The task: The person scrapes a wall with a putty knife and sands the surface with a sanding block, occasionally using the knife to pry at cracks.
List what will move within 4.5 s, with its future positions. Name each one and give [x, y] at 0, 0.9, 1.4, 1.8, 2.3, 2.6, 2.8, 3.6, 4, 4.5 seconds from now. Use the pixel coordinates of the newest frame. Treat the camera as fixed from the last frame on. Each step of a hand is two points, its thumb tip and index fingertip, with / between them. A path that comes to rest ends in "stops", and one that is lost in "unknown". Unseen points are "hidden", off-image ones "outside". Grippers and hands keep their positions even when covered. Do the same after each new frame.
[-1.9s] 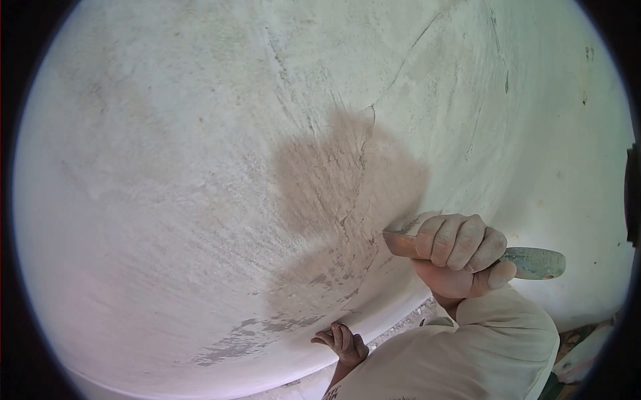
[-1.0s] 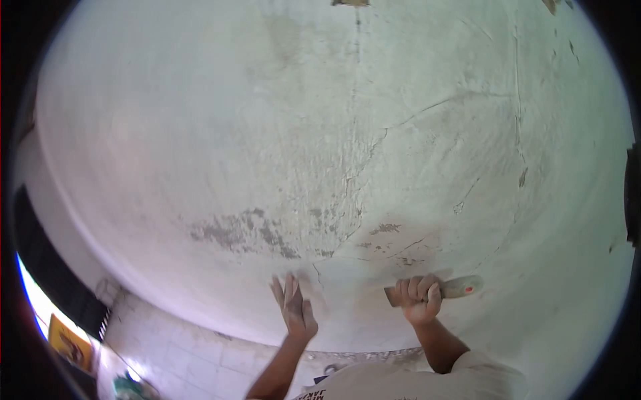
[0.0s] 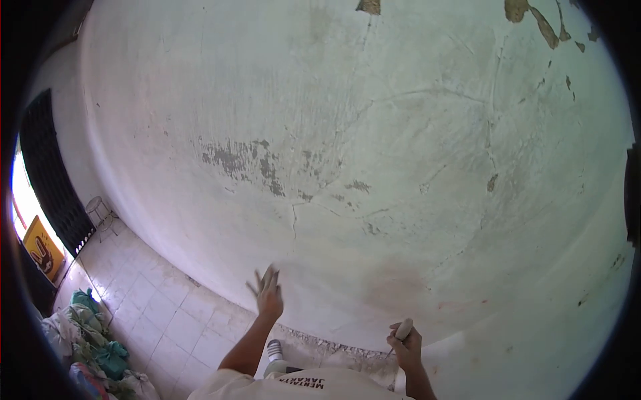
putty knife with green handle: [403, 333] [331, 158] [348, 154] [368, 170] [370, 168] [371, 166] [374, 174] [354, 206] [386, 183] [392, 170]
piece of sandpaper: [268, 279] [233, 229] [239, 231] [240, 235] [240, 234] [240, 231] [240, 234] [239, 234] [248, 237] [239, 263]
left hand: [279, 289]/[276, 272] [237, 238]/[236, 222] [242, 240]/[244, 223] [247, 239]/[247, 229] [248, 238]/[232, 221] [247, 237]/[231, 220] [245, 239]/[233, 223] [239, 243]/[246, 228] [252, 245]/[252, 231] [247, 271]/[245, 259]
right hand: [390, 336]/[393, 330] [312, 172]/[339, 170] [348, 154]/[349, 164] [386, 178]/[368, 178] [385, 177]/[368, 178] [391, 174]/[372, 177] [392, 185]/[374, 185] [376, 224]/[347, 201] [390, 200]/[397, 196] [397, 182]/[396, 181]

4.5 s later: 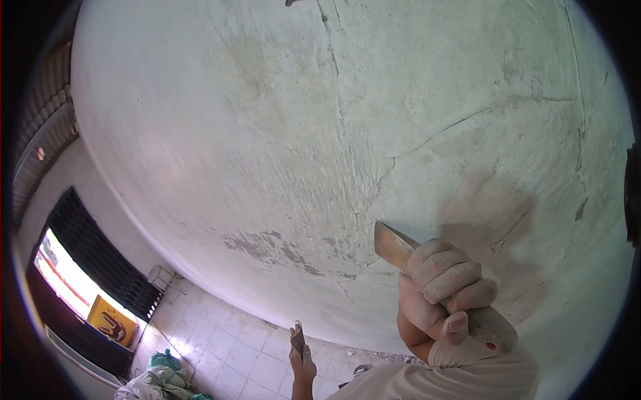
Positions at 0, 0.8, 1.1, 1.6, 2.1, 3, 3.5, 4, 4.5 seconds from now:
putty knife with green handle: [446, 287] [412, 291] [399, 302] [377, 338] [448, 367] [514, 307] [487, 314] [419, 353] [379, 348]
piece of sandpaper: [297, 339] [286, 328] [280, 322] [313, 312] [360, 318] [407, 272] [339, 314] [292, 304] [295, 293]
left hand: [306, 346]/[303, 334] [293, 335]/[290, 324] [285, 327]/[283, 316] [316, 322]/[320, 306] [365, 333]/[371, 317] [438, 284]/[415, 258] [352, 323]/[338, 310] [299, 311]/[287, 297] [306, 299]/[287, 284]
right hand: [453, 319]/[453, 303] [434, 340]/[432, 316] [408, 353]/[413, 327] [352, 361]/[378, 342] [414, 372]/[433, 366] [498, 309]/[504, 308] [470, 322]/[484, 312] [403, 364]/[407, 356] [363, 357]/[377, 346]

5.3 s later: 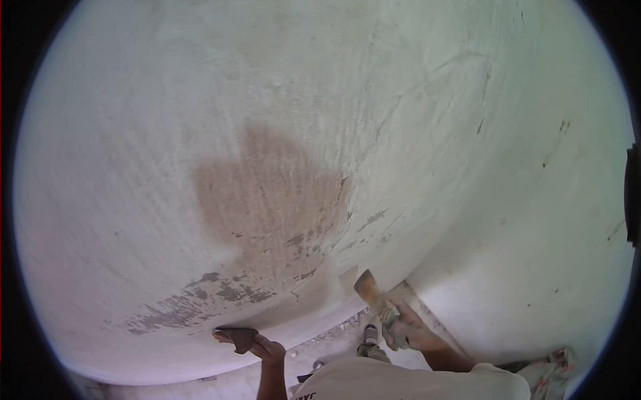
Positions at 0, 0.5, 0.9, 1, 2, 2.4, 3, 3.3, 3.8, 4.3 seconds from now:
putty knife with green handle: [382, 308] [389, 262] [395, 261] [399, 249] [396, 258] [403, 257] [409, 360] [430, 346] [401, 330] [429, 260]
piece of sandpaper: [240, 338] [235, 340] [236, 339] [233, 339] [243, 339] [241, 337] [318, 394] [336, 357] outside [257, 355]
left hand: [255, 334]/[221, 334] [249, 338]/[227, 332] [251, 335]/[243, 327] [246, 336]/[237, 327] [255, 334]/[230, 334] [257, 336]/[227, 328] outside/[325, 390] [348, 366]/[343, 356] outside/[311, 398] [268, 358]/[246, 347]
right hand: [390, 332]/[385, 305] [387, 248]/[376, 248] [392, 237]/[381, 243] [395, 227]/[383, 231] [390, 235]/[383, 240] [393, 237]/[386, 243] [399, 353]/[394, 354] [437, 363]/[421, 360] [416, 333]/[407, 320] [447, 278]/[451, 242]

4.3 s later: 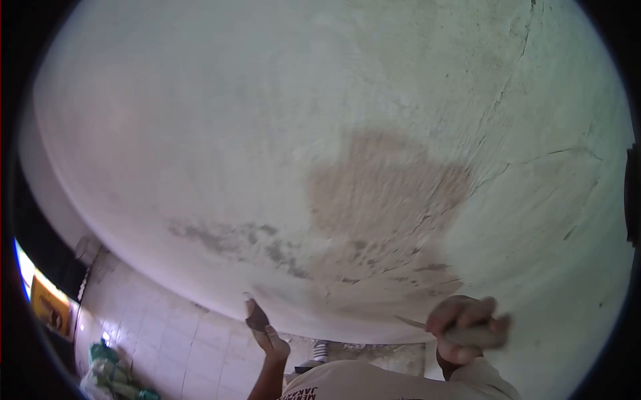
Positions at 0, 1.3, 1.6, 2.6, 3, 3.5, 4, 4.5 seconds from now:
putty knife with green handle: [456, 333] [485, 304] [510, 300] [481, 317] [484, 322] [487, 326] [492, 334] [496, 344]
piece of sandpaper: [257, 317] [274, 289] [236, 268] [258, 270] [259, 269] stops
left hand: [265, 325]/[255, 306] [290, 298]/[258, 273] [250, 281]/[224, 252] [268, 283]/[257, 263] stops
right hand: [458, 358]/[484, 329] [496, 320]/[477, 308] [513, 309]/[498, 298] [487, 335]/[465, 314] [504, 332]/[475, 316] [503, 331]/[479, 313] [502, 336]/[482, 314] [503, 343]/[477, 319]

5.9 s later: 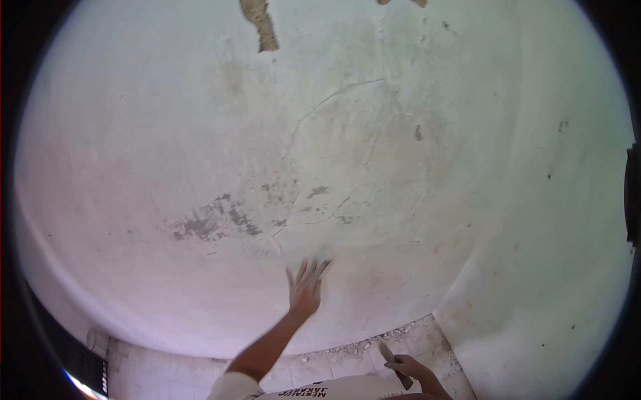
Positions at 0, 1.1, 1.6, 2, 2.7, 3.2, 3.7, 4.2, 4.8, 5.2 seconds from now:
putty knife with green handle: [395, 364] [434, 359] [472, 267] [407, 228] [316, 180] [320, 184] [319, 191] [318, 189] [323, 192] [319, 188]
piece of sandpaper: [309, 275] [345, 391] [373, 365] [343, 349] [292, 310] [287, 295] [264, 264] stops
left hand: [318, 281]/[321, 264] [338, 393]/[335, 389] [366, 362]/[368, 358] [339, 339]/[342, 343] [287, 297]/[290, 309] [280, 282]/[286, 293] [252, 249]/[262, 267] stops
right hand: [387, 365]/[391, 366] [436, 351]/[425, 351] [473, 266]/[469, 269] [410, 222]/[409, 231] [316, 178]/[327, 188] [322, 184]/[331, 190] [317, 191]/[318, 197] [324, 184]/[319, 193] [330, 187]/[323, 197] [326, 182]/[320, 192]

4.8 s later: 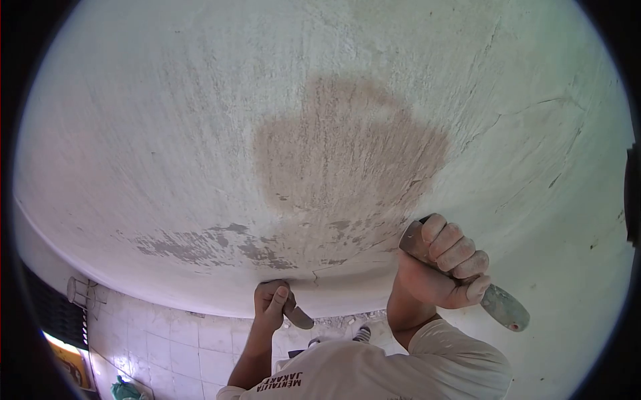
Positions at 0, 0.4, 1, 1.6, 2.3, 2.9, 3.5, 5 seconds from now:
putty knife with green handle: [463, 274] [467, 276] [471, 276] [476, 280] [515, 275] [504, 282] [497, 267] [475, 267]
right hand: [487, 281]/[455, 277] [497, 286]/[460, 274] [500, 288]/[463, 273] [500, 282]/[461, 273] [546, 290]/[500, 279] [526, 302]/[492, 286] [531, 278]/[486, 263] [518, 273]/[472, 267]

